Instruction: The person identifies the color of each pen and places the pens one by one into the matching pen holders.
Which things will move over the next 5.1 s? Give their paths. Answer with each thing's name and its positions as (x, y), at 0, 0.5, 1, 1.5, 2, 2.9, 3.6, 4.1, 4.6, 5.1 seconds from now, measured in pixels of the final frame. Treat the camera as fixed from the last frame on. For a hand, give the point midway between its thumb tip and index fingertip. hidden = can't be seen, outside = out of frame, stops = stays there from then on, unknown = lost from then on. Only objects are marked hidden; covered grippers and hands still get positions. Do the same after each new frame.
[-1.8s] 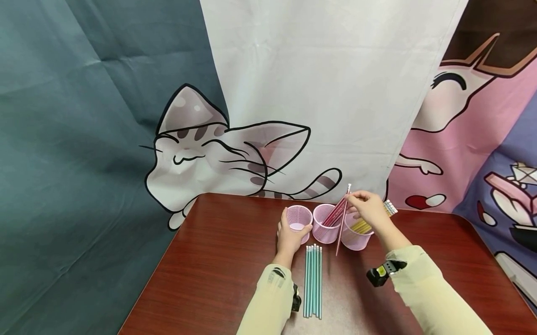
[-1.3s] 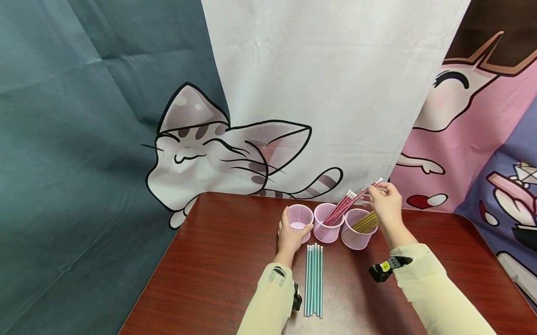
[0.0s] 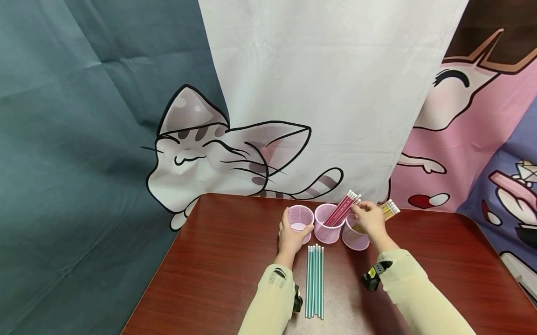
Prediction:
teal pencil: (307, 281) (307, 281) (307, 281) (307, 281) (306, 281) (303, 279) (307, 264) (308, 240) (293, 211) (285, 215)
left hand: (300, 217) (300, 217) (293, 219) (304, 262) (304, 267) (302, 266) (310, 249) (306, 227) (287, 207) (275, 215)
right hand: (355, 207) (371, 213) (370, 225) (362, 224) stops

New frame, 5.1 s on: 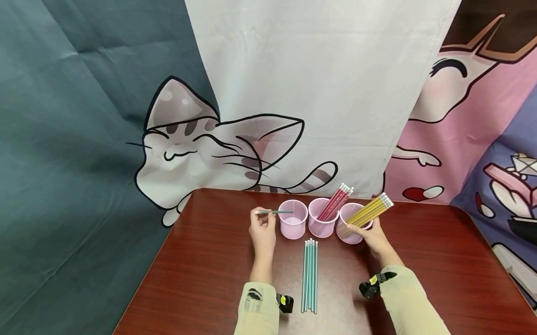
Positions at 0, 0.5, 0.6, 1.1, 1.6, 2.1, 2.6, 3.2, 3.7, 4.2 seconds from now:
teal pencil: (278, 212) (281, 215) (282, 216) (288, 219) (289, 221) stops
left hand: (268, 212) (271, 215) (272, 215) (277, 218) (279, 220) (282, 232) (303, 263) (301, 264) (299, 264) (302, 256)

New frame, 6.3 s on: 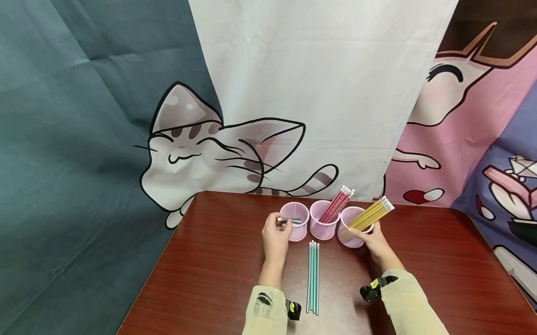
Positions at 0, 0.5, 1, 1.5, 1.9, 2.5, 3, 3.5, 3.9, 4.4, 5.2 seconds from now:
teal pencil: (309, 277) (309, 277) (309, 277) (309, 277) (309, 277) (309, 277) (309, 277) (306, 277) (306, 279) (305, 276) (306, 252)
left hand: (286, 220) (289, 224) (288, 223) (287, 224) (283, 225) (297, 246) (305, 264) (305, 266) (305, 266) (306, 263) (305, 242)

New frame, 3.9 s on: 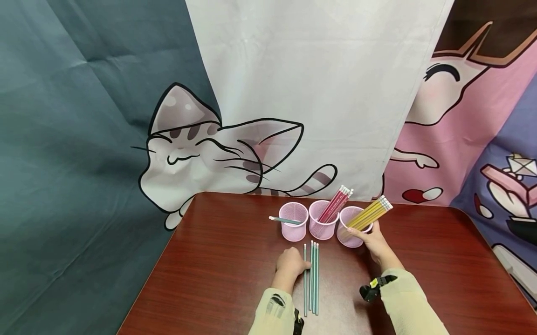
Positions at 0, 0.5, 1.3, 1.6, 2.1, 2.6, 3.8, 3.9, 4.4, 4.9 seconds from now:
teal pencil: (305, 279) (305, 276) (305, 251) (303, 242) (295, 228) (283, 216) (284, 219) stops
left hand: (304, 266) (305, 263) (304, 242) (301, 234) (292, 222) (276, 214) (279, 220) (279, 221) (282, 225) (284, 224)

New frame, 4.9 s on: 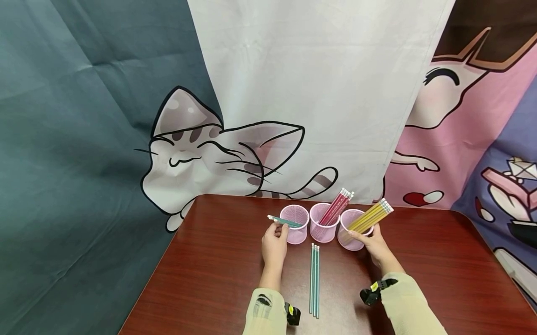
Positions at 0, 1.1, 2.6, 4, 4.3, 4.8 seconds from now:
teal pencil: (311, 278) (311, 278) (308, 281) (309, 262) (309, 255) (303, 232)
left hand: (285, 226) (304, 259) (307, 275) (310, 260) (309, 253) (303, 233)

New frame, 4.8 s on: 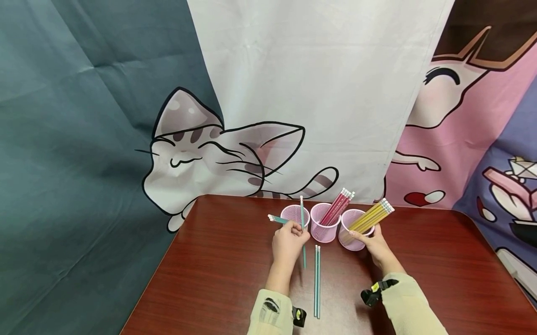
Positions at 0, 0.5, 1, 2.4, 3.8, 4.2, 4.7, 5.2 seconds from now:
teal pencil: (303, 232) (298, 224) (294, 217) (286, 220) (291, 227) stops
left hand: (304, 233) (297, 218) (292, 214) (285, 221) (289, 229) (296, 241) (313, 267) (311, 271)

